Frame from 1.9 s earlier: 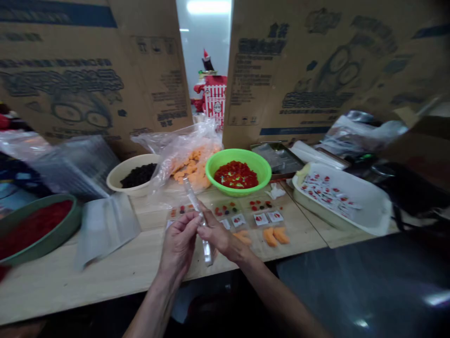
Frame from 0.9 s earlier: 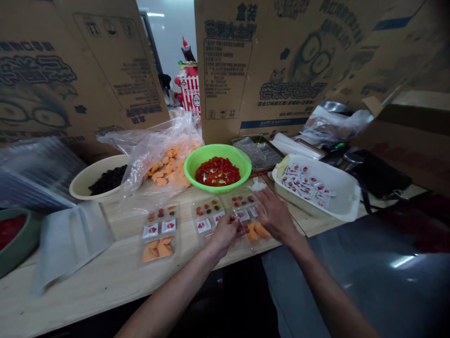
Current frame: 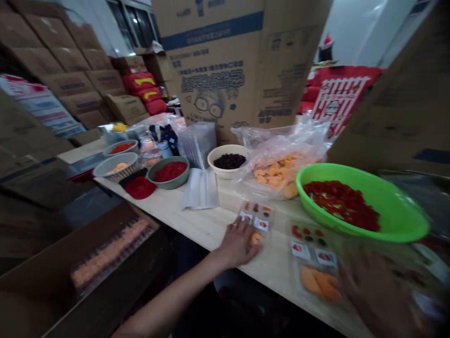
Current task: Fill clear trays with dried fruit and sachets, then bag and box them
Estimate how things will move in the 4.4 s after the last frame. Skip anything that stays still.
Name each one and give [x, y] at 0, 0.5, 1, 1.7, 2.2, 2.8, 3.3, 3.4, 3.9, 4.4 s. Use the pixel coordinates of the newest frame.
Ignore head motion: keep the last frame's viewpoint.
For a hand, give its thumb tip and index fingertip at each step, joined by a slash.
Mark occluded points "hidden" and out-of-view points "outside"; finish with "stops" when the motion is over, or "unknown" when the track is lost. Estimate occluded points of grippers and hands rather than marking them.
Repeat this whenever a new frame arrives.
clear tray of dried fruit and sachets: [255, 223] [255, 223] [255, 223] [262, 234] [265, 250] [270, 282] [252, 256] [249, 257] [241, 243] [237, 232]
clear plastic bag: hidden [197, 191] [217, 204] [242, 210] [242, 210] [248, 232] [248, 229] [247, 232] [241, 230] [237, 223]
left hand: [262, 251]/[261, 232] [199, 201]/[197, 199] [216, 214]/[216, 214] [231, 233]/[235, 222] [225, 227]/[231, 228] [232, 239]/[245, 225] [234, 263]/[250, 242] [234, 275]/[248, 243] [239, 280]/[240, 239] [236, 261]/[232, 225]

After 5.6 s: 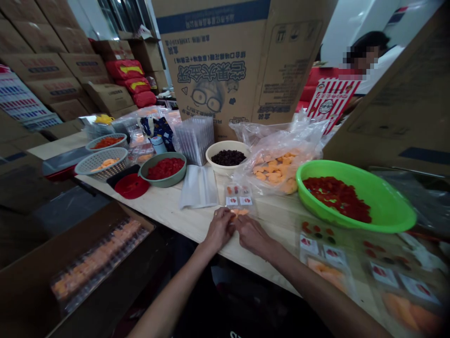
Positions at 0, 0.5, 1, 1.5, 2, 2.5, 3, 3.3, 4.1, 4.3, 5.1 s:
clear tray of dried fruit and sachets: [323, 257] [323, 257] [323, 257] [323, 257] [323, 257] [323, 257] [321, 256] [303, 250] [288, 272] [284, 278] [312, 285]
clear plastic bag: hidden hidden hidden [196, 187] [208, 190] [231, 218] [271, 215] [268, 219] [250, 237] [254, 229] [301, 253]
left hand: [234, 224]/[236, 217] [238, 224]/[230, 205] unknown
right hand: [243, 229]/[233, 223] [237, 206]/[234, 203] [243, 230]/[233, 226] [256, 225]/[245, 221] [239, 227]/[232, 207] [251, 224]/[246, 220] [343, 249]/[344, 248] [317, 241]/[314, 239] unknown

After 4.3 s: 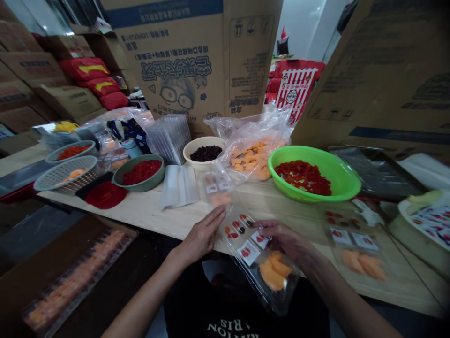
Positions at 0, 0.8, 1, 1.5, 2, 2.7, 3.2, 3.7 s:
clear tray of dried fruit and sachets: [259, 255] [288, 256] [276, 239] [272, 226] [260, 226] [218, 186] [215, 185] [219, 186]
clear plastic bag: [232, 218] [280, 232] [276, 225] [272, 218] [260, 226] [218, 186] [216, 186] [221, 191]
left hand: [213, 229]/[228, 212] [286, 304]/[292, 251] [275, 279]/[282, 246] [263, 251]/[264, 233] [258, 256]/[264, 262] [225, 204]/[229, 199] [219, 206]/[225, 200] [178, 197]/[177, 200]
right hand: [258, 235]/[250, 229] [303, 247]/[301, 240] [295, 245]/[287, 231] [273, 252]/[261, 245] [276, 278]/[254, 270] [237, 209]/[227, 208] [233, 212]/[224, 209] [291, 233]/[283, 229]

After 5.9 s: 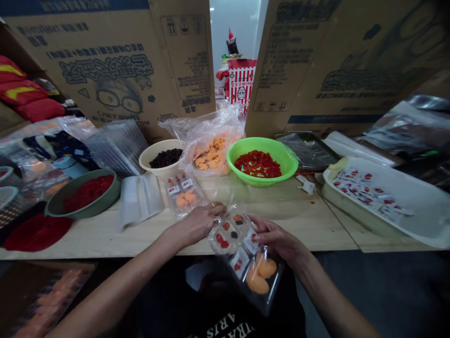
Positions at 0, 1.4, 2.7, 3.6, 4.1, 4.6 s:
clear tray of dried fruit and sachets: [247, 257] [268, 263] [266, 257] [253, 249] [251, 237] [240, 235]
clear plastic bag: [224, 216] [231, 204] [230, 205] [220, 200] [227, 205] [228, 206]
left hand: [222, 222]/[231, 222] [217, 233]/[245, 214] [217, 238]/[243, 217] [240, 243]/[240, 220] unknown
right hand: [255, 242]/[240, 220] [275, 243]/[269, 232] [273, 236]/[269, 212] [256, 225]/[247, 210] [246, 214]/[242, 208] [257, 212]/[251, 208]

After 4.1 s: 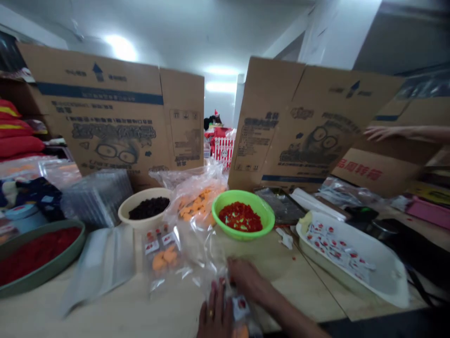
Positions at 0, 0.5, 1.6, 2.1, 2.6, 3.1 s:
clear tray of dried fruit and sachets: [238, 308] [226, 304] [221, 308] [220, 287] [229, 288] [219, 274]
clear plastic bag: [211, 263] [212, 263] [212, 269] [219, 273] [227, 272] [219, 271]
right hand: [232, 274]/[226, 266] [243, 270]/[236, 265] [226, 278]/[222, 269] [234, 279]/[228, 277] [216, 296]/[212, 293] [226, 334]/[211, 336]

